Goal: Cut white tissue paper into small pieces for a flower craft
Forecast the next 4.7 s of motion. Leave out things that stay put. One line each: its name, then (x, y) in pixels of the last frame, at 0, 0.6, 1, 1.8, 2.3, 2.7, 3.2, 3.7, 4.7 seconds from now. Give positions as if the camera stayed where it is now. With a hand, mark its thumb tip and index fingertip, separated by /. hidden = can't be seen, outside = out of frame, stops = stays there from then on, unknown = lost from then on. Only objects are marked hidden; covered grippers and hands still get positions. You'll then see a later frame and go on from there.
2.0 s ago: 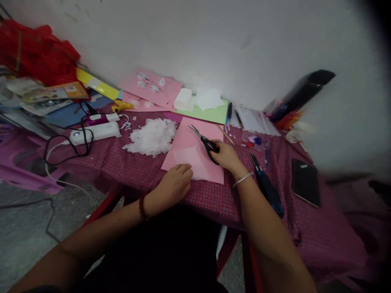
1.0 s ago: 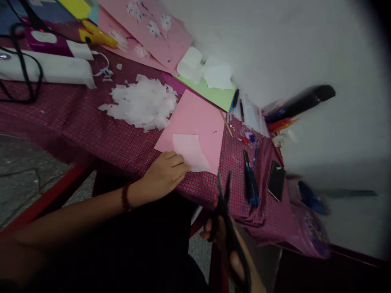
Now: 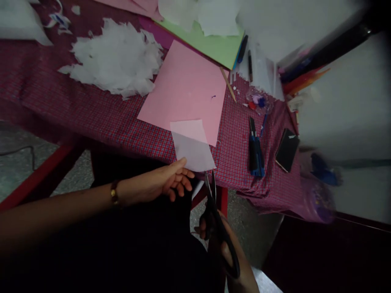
black scissors: (214, 216) (215, 211) (213, 212) (213, 211) (213, 213) (212, 211) (211, 209) (211, 202) (209, 190)
white tissue paper sheet: (192, 146) (190, 148) (192, 157) (190, 159) (191, 171) (191, 171) (191, 171) (190, 177) (189, 175)
left hand: (189, 161)/(193, 180) (191, 175)/(188, 179) (187, 188)/(188, 187) (192, 178)/(195, 180) (193, 193)/(199, 189) (192, 179)/(197, 179) (189, 176)/(191, 181) (190, 184)/(192, 188) (190, 183)/(192, 187)
right hand: (226, 243)/(209, 210) (226, 237)/(208, 207) (219, 236)/(206, 204) (215, 230)/(205, 210) (220, 234)/(206, 208) (217, 230)/(204, 209) (218, 228)/(206, 207) (215, 217)/(204, 196) (210, 201)/(199, 192)

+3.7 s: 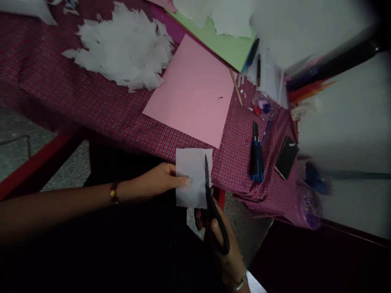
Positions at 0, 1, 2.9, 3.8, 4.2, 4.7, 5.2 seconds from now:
black scissors: (211, 203) (210, 191) (202, 209) (197, 205) (196, 209) stops
white tissue paper sheet: (192, 177) (191, 175) (175, 157) stops
left hand: (192, 184)/(193, 188) (192, 183)/(193, 187) (177, 170)/(179, 166) (178, 178)/(173, 182) (185, 184)/(181, 186) (185, 182)/(182, 184) (185, 184)/(188, 177)
right hand: (215, 219)/(203, 196) (211, 202)/(199, 192) (214, 235)/(193, 205) (204, 225)/(192, 202) (199, 229)/(192, 203) (198, 230)/(191, 204) (194, 229)/(188, 205)

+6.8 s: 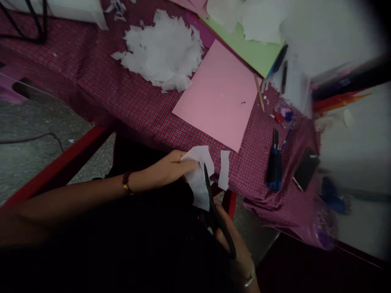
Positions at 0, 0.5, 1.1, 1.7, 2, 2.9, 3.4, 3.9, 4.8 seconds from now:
black scissors: (213, 208) (212, 197) (216, 189) (217, 188) (216, 183) (210, 180) (208, 177) (209, 184) (210, 181)
white tissue paper sheet: (199, 173) (196, 181) (200, 164) (203, 162) (203, 156) (192, 119) (194, 128) (192, 127) (198, 142)
left hand: (199, 165)/(194, 177) (201, 174)/(197, 182) (208, 157)/(203, 172) (210, 149)/(207, 164) (209, 167)/(207, 171) (198, 132)/(197, 114) (199, 144)/(203, 125) (197, 152)/(206, 119) (203, 169)/(211, 137)
right hand: (215, 226)/(205, 200) (211, 213)/(203, 190) (220, 207)/(207, 189) (221, 205)/(205, 205) (218, 199)/(206, 203) (212, 201)/(202, 177) (212, 199)/(202, 181) (212, 203)/(201, 182) (207, 197)/(202, 179)

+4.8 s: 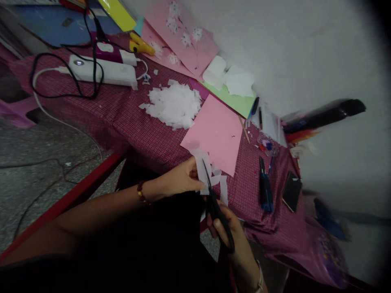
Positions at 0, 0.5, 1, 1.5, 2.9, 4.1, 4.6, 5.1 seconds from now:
black scissors: (214, 203) (212, 207) (212, 206) (213, 206) (211, 198) (216, 154) (204, 132) (202, 120)
white tissue paper sheet: (203, 169) (200, 166) (203, 170) (202, 171) (202, 172) (187, 130) (178, 111) (176, 85)
left hand: (208, 192)/(213, 165) (202, 168)/(204, 145) (206, 181)/(207, 152) (207, 179)/(207, 152) (207, 174)/(204, 176) (196, 126)/(206, 111) (186, 104)/(187, 108) (179, 87)/(175, 89)
right hand: (213, 217)/(206, 201) (213, 226)/(204, 209) unknown

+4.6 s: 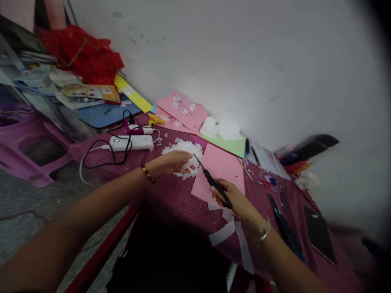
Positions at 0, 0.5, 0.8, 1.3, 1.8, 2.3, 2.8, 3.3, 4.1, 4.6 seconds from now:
black scissors: (211, 181) (209, 172) (205, 172) (206, 172) (203, 170) (202, 169) (203, 168) (200, 170) (198, 169) (196, 168)
white tissue paper sheet: (188, 164) (185, 147) (189, 150) (190, 151) (186, 147) (183, 149) (187, 148) (185, 148) (178, 144) (179, 147)
left hand: (194, 159)/(195, 162) (188, 148)/(184, 149) (192, 151)/(182, 153) (192, 152)/(185, 155) (187, 147)/(180, 150) (186, 146)/(185, 151) (186, 153)/(188, 146) (185, 154)/(189, 146) (179, 148)/(176, 148) (181, 149)/(179, 151)
right hand: (208, 186)/(209, 186) (211, 177)/(207, 184) (207, 176)/(203, 183) (207, 173)/(206, 182) (204, 174)/(201, 183) (201, 173)/(200, 178) (202, 171)/(201, 179) (200, 172)/(201, 181) (198, 173)/(198, 181) (194, 172)/(196, 177)

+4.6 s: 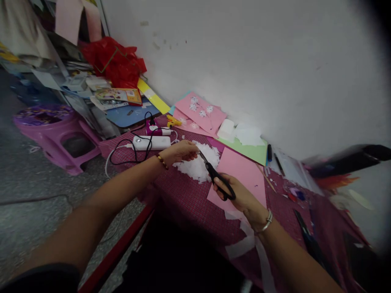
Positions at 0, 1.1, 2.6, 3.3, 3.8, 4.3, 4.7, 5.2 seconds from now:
black scissors: (214, 173) (346, 272) (208, 202) (209, 199) (211, 198) (211, 199) (213, 197) (210, 190)
white tissue paper strip: (233, 215) (233, 215) (184, 165) (186, 164) (192, 165) stops
left hand: (199, 152)/(197, 155) (230, 200)/(233, 200) (191, 166)/(181, 176) (186, 171)/(187, 177) (194, 169)/(184, 175) (196, 168)/(184, 173) (197, 166)/(196, 177) (196, 165)/(195, 177)
right hand: (212, 178)/(213, 183) outside/(323, 271) (213, 213)/(201, 207) (209, 212)/(202, 214) (208, 210)/(204, 187) (207, 209)/(203, 187) (208, 201)/(200, 190) (206, 195)/(201, 198)

